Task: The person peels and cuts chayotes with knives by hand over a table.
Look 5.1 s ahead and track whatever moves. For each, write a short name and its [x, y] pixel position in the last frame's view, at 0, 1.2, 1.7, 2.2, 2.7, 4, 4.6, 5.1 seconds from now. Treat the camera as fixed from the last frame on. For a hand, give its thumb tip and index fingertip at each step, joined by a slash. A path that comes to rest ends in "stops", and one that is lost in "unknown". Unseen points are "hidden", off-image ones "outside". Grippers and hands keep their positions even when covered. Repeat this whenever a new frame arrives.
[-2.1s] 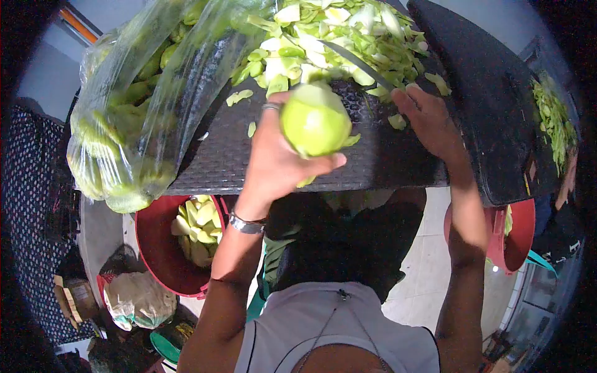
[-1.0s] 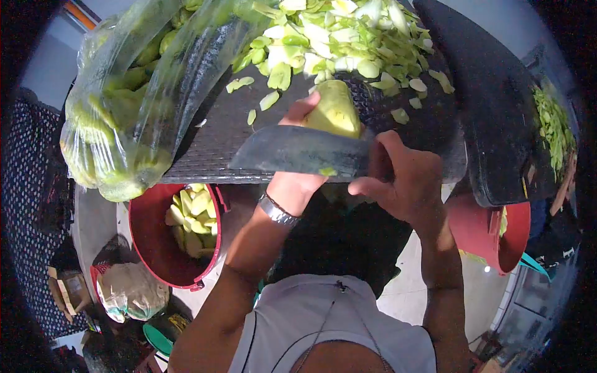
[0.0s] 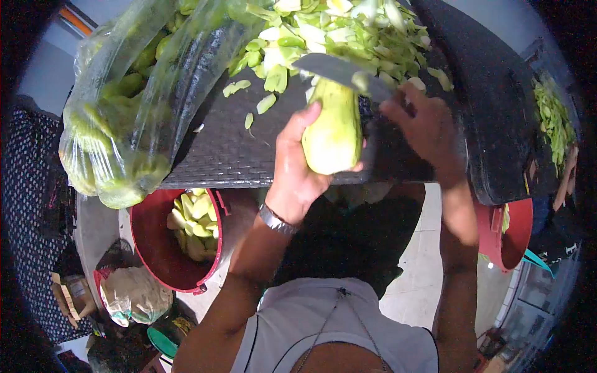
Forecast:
pale green chayote: [333, 129] [312, 117] [303, 105] [314, 112] [317, 111] [306, 119] [322, 116] [321, 119]
large knife with reddish handle: [353, 77] [350, 68] [290, 141] [296, 160] [302, 138] [369, 43] [298, 168] [297, 167]
left hand: [312, 103]/[346, 107] [283, 99]/[324, 100] [271, 85]/[303, 79] [281, 89]/[317, 87] [286, 97]/[314, 92] [266, 95]/[318, 85] [297, 88]/[328, 93] [296, 90]/[324, 92]
right hand: [371, 114]/[398, 108] [363, 88]/[383, 84] [325, 164]/[354, 139] [325, 183]/[353, 146] [334, 161]/[361, 136] [380, 78]/[387, 74] [334, 192]/[367, 159] [331, 189]/[364, 159]

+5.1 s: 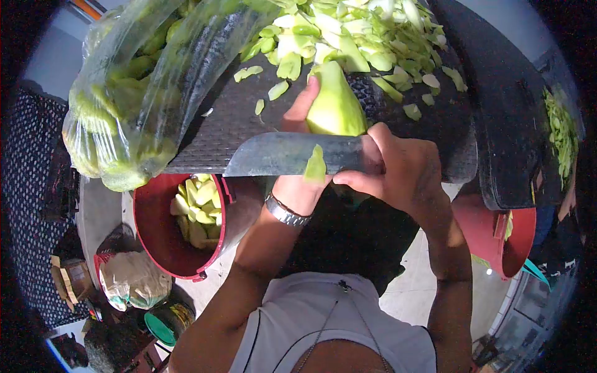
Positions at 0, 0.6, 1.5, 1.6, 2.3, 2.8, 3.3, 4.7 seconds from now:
pale green chayote: [335, 108] [332, 110] [331, 100] [333, 103] [323, 105] [331, 100] [334, 99] [343, 118]
large knife with reddish handle: [308, 156] [327, 114] [302, 152] [305, 155] [354, 71] [313, 146] [313, 145] [353, 62]
left hand: [312, 77]/[339, 81] [295, 84]/[324, 82] [307, 75]/[335, 76] [311, 78]/[338, 79] [290, 79]/[326, 74] [303, 81]/[335, 79] [302, 75]/[334, 75] [318, 82]/[349, 85]
right hand: [341, 181]/[377, 152] [360, 144]/[383, 126] [343, 180]/[372, 144] [344, 181]/[373, 145] [379, 117]/[397, 113] [350, 161]/[381, 138] [348, 169]/[377, 138] [378, 101]/[393, 109]

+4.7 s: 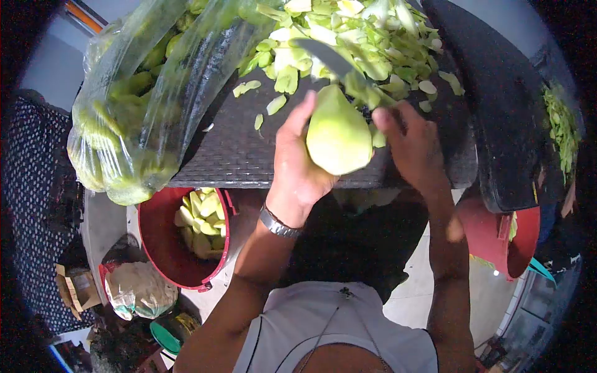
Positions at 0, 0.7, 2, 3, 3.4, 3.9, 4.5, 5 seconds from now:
pale green chayote: [339, 131] [332, 126] [347, 113] [317, 107] [324, 113] [324, 116] [332, 118] [332, 129]
large knife with reddish handle: [347, 75] [383, 66] [321, 148] [302, 148] [305, 153] [328, 118] [305, 137] [315, 129]
left hand: [313, 98]/[344, 98] [317, 120]/[345, 100] [323, 109]/[347, 104] [286, 88]/[319, 84] [298, 92]/[325, 88] [294, 99]/[314, 89] [304, 94]/[334, 94] [297, 105]/[323, 102]
right hand: [373, 113]/[389, 119] [406, 104]/[415, 104] [361, 170]/[382, 145] [345, 170]/[368, 146] [349, 171]/[373, 146] [361, 151]/[387, 130] [347, 167]/[363, 142] [359, 150]/[379, 128]

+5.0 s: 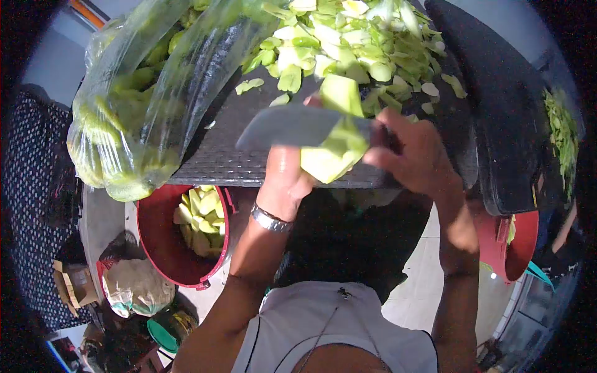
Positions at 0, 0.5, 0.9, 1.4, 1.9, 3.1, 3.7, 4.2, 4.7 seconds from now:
pale green chayote: [336, 129] [327, 123] [335, 121] [340, 131] [331, 127] [344, 133] [335, 143] stops
large knife with reddish handle: [319, 129] [376, 63] [308, 164] [319, 133] [355, 84] [323, 110] [370, 82] [363, 75] [367, 82]
left hand: [301, 104]/[327, 102] [288, 91]/[330, 93] [306, 118]/[343, 112] [317, 129]/[347, 113] [302, 101]/[332, 96] [331, 143]/[346, 123] [335, 187]/[338, 101] [345, 184]/[341, 114] [335, 146]/[332, 113]
right hand: [363, 151]/[383, 129] [399, 99]/[405, 110] [358, 181]/[380, 157] [366, 157]/[384, 138] [376, 134]/[391, 125] [359, 152]/[381, 140] [389, 121]/[408, 117] [384, 125]/[401, 113] [393, 121]/[401, 120]

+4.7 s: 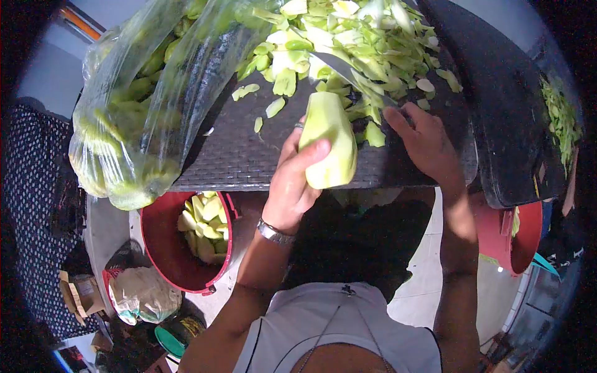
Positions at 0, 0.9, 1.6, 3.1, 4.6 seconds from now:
pale green chayote: [328, 141] [312, 120] [316, 120] [321, 116] [327, 117]
large knife with reddish handle: [360, 82] [322, 144] [323, 124] [302, 141] [302, 139]
left hand: [330, 148]/[327, 114] [286, 102]/[310, 94] [284, 107]/[311, 93] [287, 119]/[303, 100] [272, 122]/[300, 103]
right hand: [388, 119]/[396, 118] [356, 172]/[384, 152] [359, 149]/[378, 131] [348, 171]/[372, 141] [352, 166]/[372, 153]

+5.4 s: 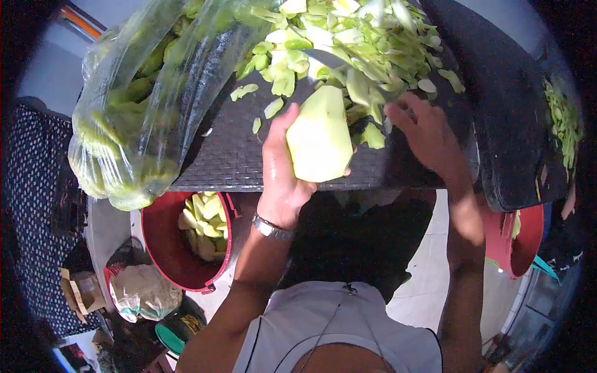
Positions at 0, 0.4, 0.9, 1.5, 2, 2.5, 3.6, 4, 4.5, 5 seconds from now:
pale green chayote: [320, 135] [323, 141] [318, 140] [285, 149] [294, 154] [344, 177] [346, 159] [335, 147] [334, 135] [352, 141]
large knife with reddish handle: [354, 79] [356, 83] [371, 69] [428, 56] [388, 64] [356, 75] [388, 109] [392, 118] [374, 122] [362, 158]
left hand: [289, 104]/[334, 105] [292, 108]/[344, 107] [282, 112]/[323, 108] [248, 123]/[280, 108] [259, 119]/[290, 102] [334, 158]/[376, 123] [330, 129]/[365, 92] [315, 116]/[335, 92] [300, 95]/[333, 96] [325, 97]/[347, 101]
right hand: [380, 117]/[392, 104] [377, 128]/[392, 112] [406, 103]/[416, 111] [431, 66]/[375, 81] [401, 67]/[363, 85] [379, 124]/[418, 85] [400, 154]/[433, 122] [403, 159]/[435, 129] [386, 178]/[380, 152] [370, 201]/[392, 136]

